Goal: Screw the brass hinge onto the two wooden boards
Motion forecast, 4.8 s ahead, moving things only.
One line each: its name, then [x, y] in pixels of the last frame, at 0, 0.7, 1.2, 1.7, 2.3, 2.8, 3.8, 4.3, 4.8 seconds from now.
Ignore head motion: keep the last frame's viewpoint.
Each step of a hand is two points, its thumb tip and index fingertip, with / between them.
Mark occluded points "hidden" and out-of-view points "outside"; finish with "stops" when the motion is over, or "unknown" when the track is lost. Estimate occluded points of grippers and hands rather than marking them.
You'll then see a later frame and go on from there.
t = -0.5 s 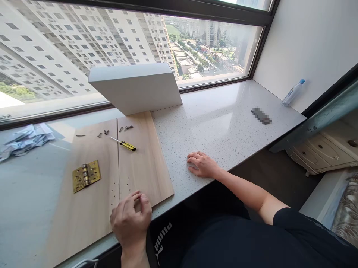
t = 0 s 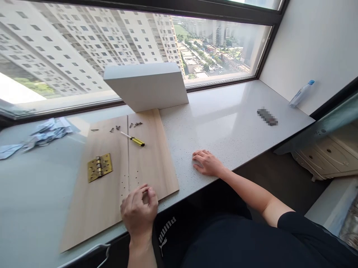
light wooden board: [102, 175] [102, 175] [110, 171] [110, 171] [110, 171] [110, 171] [120, 172] [132, 169] [146, 164]
light wooden board: [149, 155] [149, 155] [152, 155] [153, 154] [153, 153] [152, 154] [162, 154] [173, 152] [182, 149]
left hand: [151, 188]/[152, 189] [113, 193]/[113, 193] [103, 181]/[85, 184] [107, 182]/[91, 183] [109, 182]/[92, 183] [115, 180]/[92, 184] [129, 180]/[106, 182] [141, 178]/[119, 179] [154, 173]/[134, 173]
right hand: [191, 167]/[191, 159] [191, 167]/[191, 159] [166, 161]/[168, 151] [165, 156]/[169, 148] [164, 150]/[168, 146] [161, 163]/[165, 152] [170, 160]/[173, 151] [179, 160]/[183, 150] [187, 156]/[192, 146]

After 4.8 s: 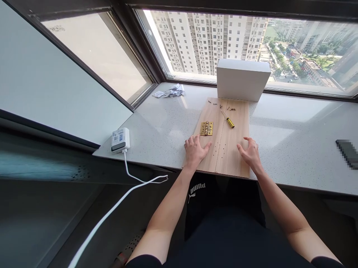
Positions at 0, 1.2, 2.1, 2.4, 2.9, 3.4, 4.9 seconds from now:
light wooden board: [208, 133] [222, 132] [226, 130] stops
light wooden board: [235, 136] [250, 135] [253, 133] stops
brass hinge: [206, 129] [206, 129] [206, 129] [206, 129] [206, 129] [229, 125] [237, 126]
left hand: [209, 142]/[198, 135] [226, 144]/[215, 136] [229, 144]/[218, 135] [228, 143]/[218, 134] [225, 134]/[219, 124] [229, 132]/[224, 120] unknown
right hand: [237, 144]/[242, 138] [254, 144]/[258, 140] [254, 142]/[259, 137] [253, 141]/[258, 136] [248, 131]/[252, 126] [244, 124]/[248, 119] [230, 127]/[230, 125]

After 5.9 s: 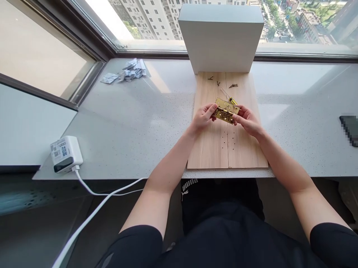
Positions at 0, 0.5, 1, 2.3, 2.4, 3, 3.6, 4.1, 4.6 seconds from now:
brass hinge: [226, 112] [227, 109] [231, 109] [230, 114] [230, 114] [229, 111] [229, 113] [230, 124] [228, 121]
left hand: [218, 102]/[217, 113] [220, 100]/[219, 110] [219, 99]/[221, 107] [228, 114]/[225, 112] [228, 115]/[225, 113] [225, 107]/[223, 110] [225, 108]/[222, 110] [228, 124]/[222, 120] [227, 119]/[223, 117]
right hand: [231, 114]/[230, 108] [231, 112]/[236, 109] [240, 108]/[241, 110] [235, 110]/[240, 103] [236, 109]/[240, 103] [232, 113]/[231, 111] [232, 112]/[232, 113] [228, 124]/[230, 113] [229, 119]/[230, 110]

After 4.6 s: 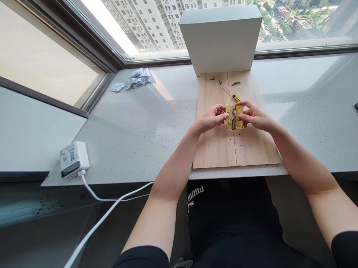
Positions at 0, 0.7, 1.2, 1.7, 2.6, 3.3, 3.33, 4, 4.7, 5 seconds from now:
left hand: [232, 116]/[228, 115] [233, 117]/[236, 119] [231, 107]/[231, 104] [233, 107]/[230, 101] [231, 107]/[230, 103] [244, 124]/[240, 108] [244, 124]/[241, 108] [235, 117]/[233, 104] [235, 113]/[234, 109] [234, 109]/[228, 108]
right hand: [234, 115]/[235, 107] [230, 116]/[233, 117] unknown

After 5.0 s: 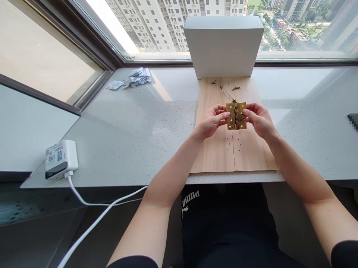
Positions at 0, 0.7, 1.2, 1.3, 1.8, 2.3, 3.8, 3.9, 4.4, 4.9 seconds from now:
brass hinge: [236, 116] [234, 124] [232, 125] [232, 125] [237, 137] [235, 142] stops
left hand: [234, 114]/[227, 112] [236, 122]/[237, 119] [234, 115]/[228, 116] [233, 115]/[227, 115] [231, 128]/[230, 123] [230, 132]/[229, 128] [234, 159]/[238, 127] [233, 158]/[236, 130] [232, 157]/[229, 135] [231, 157]/[227, 137]
right hand: [238, 111]/[241, 110] [232, 114]/[234, 116] [228, 121]/[232, 116] [229, 122]/[233, 116] [234, 129]/[236, 124] [236, 134]/[237, 132] [242, 109]/[240, 107] [242, 109]/[240, 105] [236, 143]/[235, 130] [236, 144]/[236, 133]

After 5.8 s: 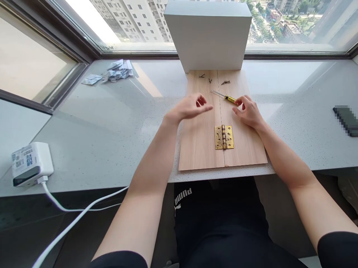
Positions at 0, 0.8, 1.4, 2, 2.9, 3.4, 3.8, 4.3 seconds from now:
yellow and black screwdriver: [227, 98] [232, 97] [232, 97] [232, 98] [232, 99] [233, 98] [249, 75] [233, 94]
small dark screw: [201, 76] [202, 78] [209, 97] [219, 125] stops
left hand: [214, 110]/[206, 106] [206, 82]/[208, 84] [208, 97]/[204, 98] [222, 124]/[218, 122] [220, 127]/[220, 128] [221, 127]/[221, 129] [221, 128]/[218, 124] [221, 128]/[219, 125]
right hand: [233, 110]/[233, 106] [238, 104]/[235, 99] [239, 104]/[236, 100] [238, 103]/[237, 100] [238, 105]/[237, 102] [240, 103]/[239, 99] [255, 70]/[258, 64] [238, 97]/[237, 71]

